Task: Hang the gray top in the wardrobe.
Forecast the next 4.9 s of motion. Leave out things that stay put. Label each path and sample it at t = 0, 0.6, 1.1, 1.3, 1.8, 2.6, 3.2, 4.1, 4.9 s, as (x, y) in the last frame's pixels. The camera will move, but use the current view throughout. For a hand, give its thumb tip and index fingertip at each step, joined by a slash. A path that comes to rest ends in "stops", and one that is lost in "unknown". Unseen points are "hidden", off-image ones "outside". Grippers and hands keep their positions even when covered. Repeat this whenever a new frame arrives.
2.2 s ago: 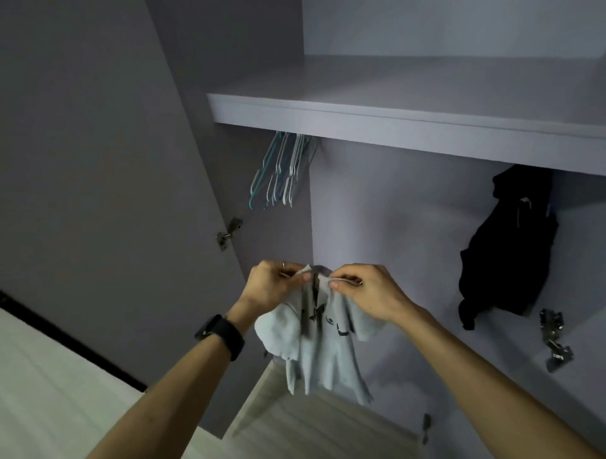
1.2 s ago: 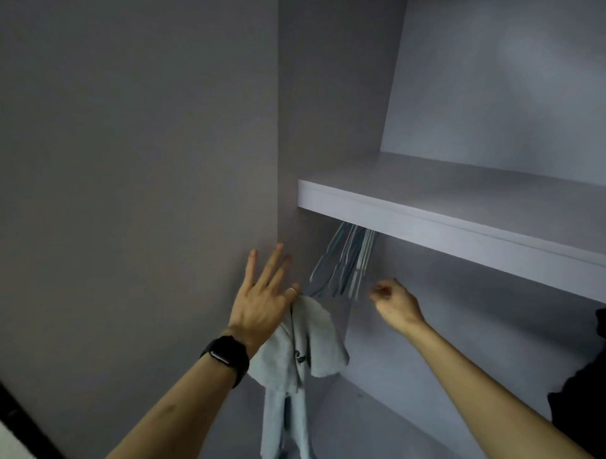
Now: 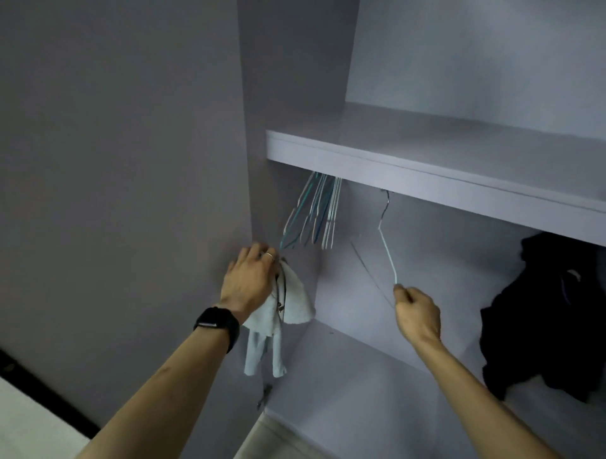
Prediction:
gray top with dog print: (276, 312) outside outside (370, 446) outside (361, 421) (361, 444) (410, 378) (435, 367)
pale blue wire hanger: (383, 251) (367, 384) (403, 415) (452, 435) (413, 420) (437, 402) (455, 454) (474, 260) (460, 284)
left hand: (271, 264)/(273, 261) (340, 405)/(353, 402) (359, 422)/(382, 409) (367, 407)/(369, 383) (335, 394)/(335, 392) (315, 381)/(306, 381) (327, 362)/(330, 361) (400, 271)/(403, 278) (374, 254)/(374, 256)
right hand: (400, 288)/(401, 310) (430, 458)/outside (421, 372)/(417, 397) (422, 390)/(443, 424) (409, 400)/(412, 405) (422, 379)/(433, 398) (432, 411)/(439, 432) (517, 293)/(524, 311) (473, 273)/(485, 289)

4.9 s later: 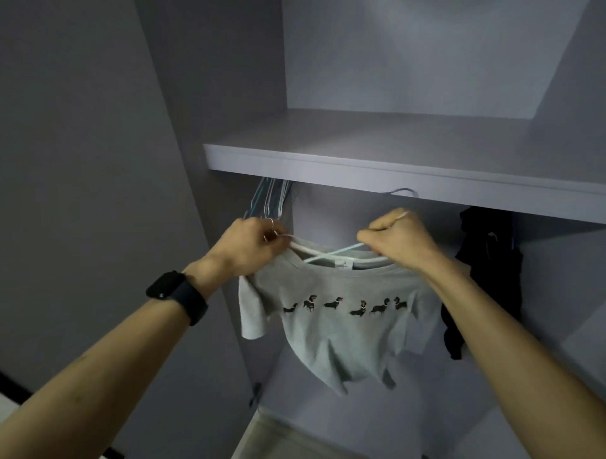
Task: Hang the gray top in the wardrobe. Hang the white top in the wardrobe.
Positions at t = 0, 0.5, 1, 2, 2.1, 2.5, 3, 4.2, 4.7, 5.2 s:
gray top with dog print: (341, 317) (330, 330) (320, 344) (394, 401) (414, 388) (432, 319) (438, 293) (440, 299) (455, 292) (455, 292)
pale blue wire hanger: (355, 249) (344, 245) (320, 257) (403, 306) (418, 289) (445, 256) (471, 227) (463, 241) (473, 222) (473, 222)
left hand: (286, 236)/(289, 237) (301, 267)/(306, 262) (313, 252)/(315, 260) (362, 251)/(382, 216) (383, 225)/(405, 182) (414, 197)/(424, 163) (421, 200)/(427, 165) (422, 196)/(426, 162) (418, 200)/(423, 162) (415, 451)/(439, 434)
right hand: (362, 238)/(375, 250) (337, 222)/(352, 248) (365, 269)/(361, 269) (429, 348)/(431, 356) (439, 323)/(444, 333) (463, 276)/(465, 290) (484, 245)/(486, 254) (479, 276)/(484, 281) (440, 314)/(438, 302) outside

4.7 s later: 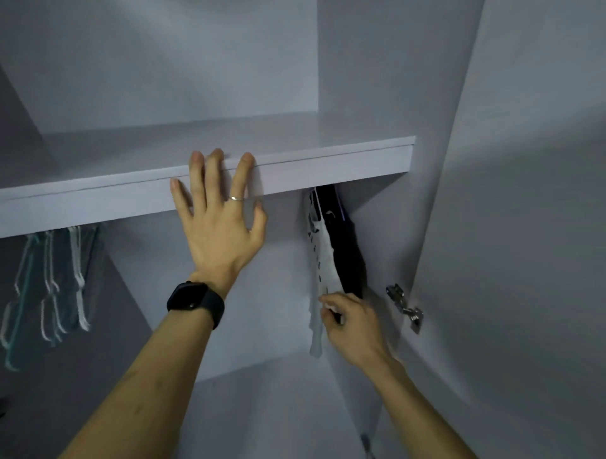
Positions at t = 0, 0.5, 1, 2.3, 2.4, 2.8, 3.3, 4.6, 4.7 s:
left hand: (254, 200)/(241, 154) outside/(377, 441) outside unknown
right hand: (325, 312)/(319, 300) outside unknown

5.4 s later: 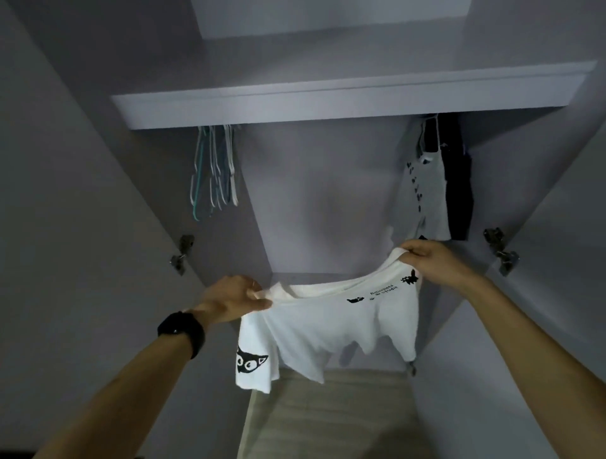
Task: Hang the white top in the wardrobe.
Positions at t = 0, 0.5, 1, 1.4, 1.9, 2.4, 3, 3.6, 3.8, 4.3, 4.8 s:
white top with black cat print: (327, 322) (290, 325) (267, 326) (300, 320) (297, 306) (187, 287) (175, 294) (178, 301) (179, 302) (182, 302) (198, 303)
white wire hanger: hidden hidden hidden hidden hidden hidden (224, 166) (231, 163) (229, 166) (233, 155) (284, 175)
left hand: (266, 301)/(258, 298) (208, 257)/(199, 280) (248, 245)/(254, 251) (277, 249)/(275, 243) (261, 234)/(254, 227) (132, 227)/(139, 214) (127, 221)/(118, 216) (133, 221)/(122, 220) (135, 221)/(124, 222) (134, 223)/(124, 223) (166, 241)/(159, 235)
right hand: (397, 259)/(392, 260) (365, 257)/(373, 263) (282, 250)/(277, 252) (278, 247)/(270, 243) (283, 244)/(285, 242) (247, 206)/(249, 200) (232, 193)/(233, 196) (236, 183)/(243, 186) (244, 187)/(241, 190) (237, 171)/(242, 177) (301, 201)/(299, 218)

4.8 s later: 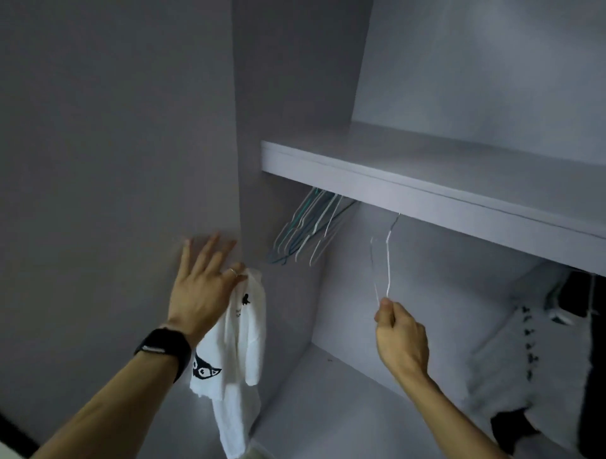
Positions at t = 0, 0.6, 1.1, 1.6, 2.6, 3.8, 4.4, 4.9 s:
white top with black cat print: (235, 355) outside outside outside outside outside outside outside
white wire hanger: (383, 265) (382, 380) (428, 438) outside outside (440, 444) (449, 435) outside
left hand: (242, 276)/(238, 266) (363, 408)/(359, 409) outside (367, 434)/(358, 440) (306, 439)/(290, 454) outside outside/(274, 455) (359, 360)/(359, 368)
right hand: (389, 301)/(378, 317) (442, 434)/outside (439, 440)/(420, 438) outside/(405, 452) (427, 451)/outside (430, 437)/(452, 456) (434, 429)/(451, 449) (487, 407)/(469, 439)

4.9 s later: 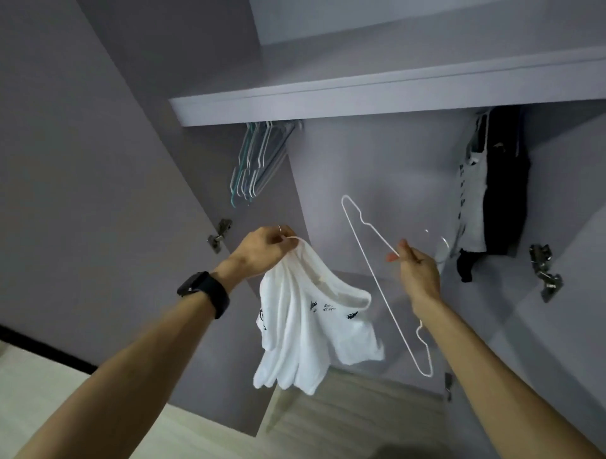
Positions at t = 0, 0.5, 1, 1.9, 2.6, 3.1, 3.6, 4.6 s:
white top with black cat print: (308, 322) (319, 296) (327, 297) (334, 283) (325, 291) (277, 307) (300, 298) (296, 291)
white wire hanger: (393, 279) (364, 145) (345, 222) (320, 209) (302, 206) (286, 209) (276, 216) (300, 215)
left hand: (294, 238)/(297, 244) (288, 209)/(291, 218) (256, 200)/(258, 203) (219, 199)/(225, 205) (260, 191)/(262, 198) (277, 209)/(274, 222) (278, 204)/(274, 222) (299, 196)/(295, 210)
right hand: (401, 239)/(390, 264) (391, 174)/(395, 185) (378, 217)/(393, 231) (323, 200)/(345, 197) (294, 187)/(320, 206) (330, 216)/(328, 221) (318, 208)/(312, 208) (358, 234)/(356, 235)

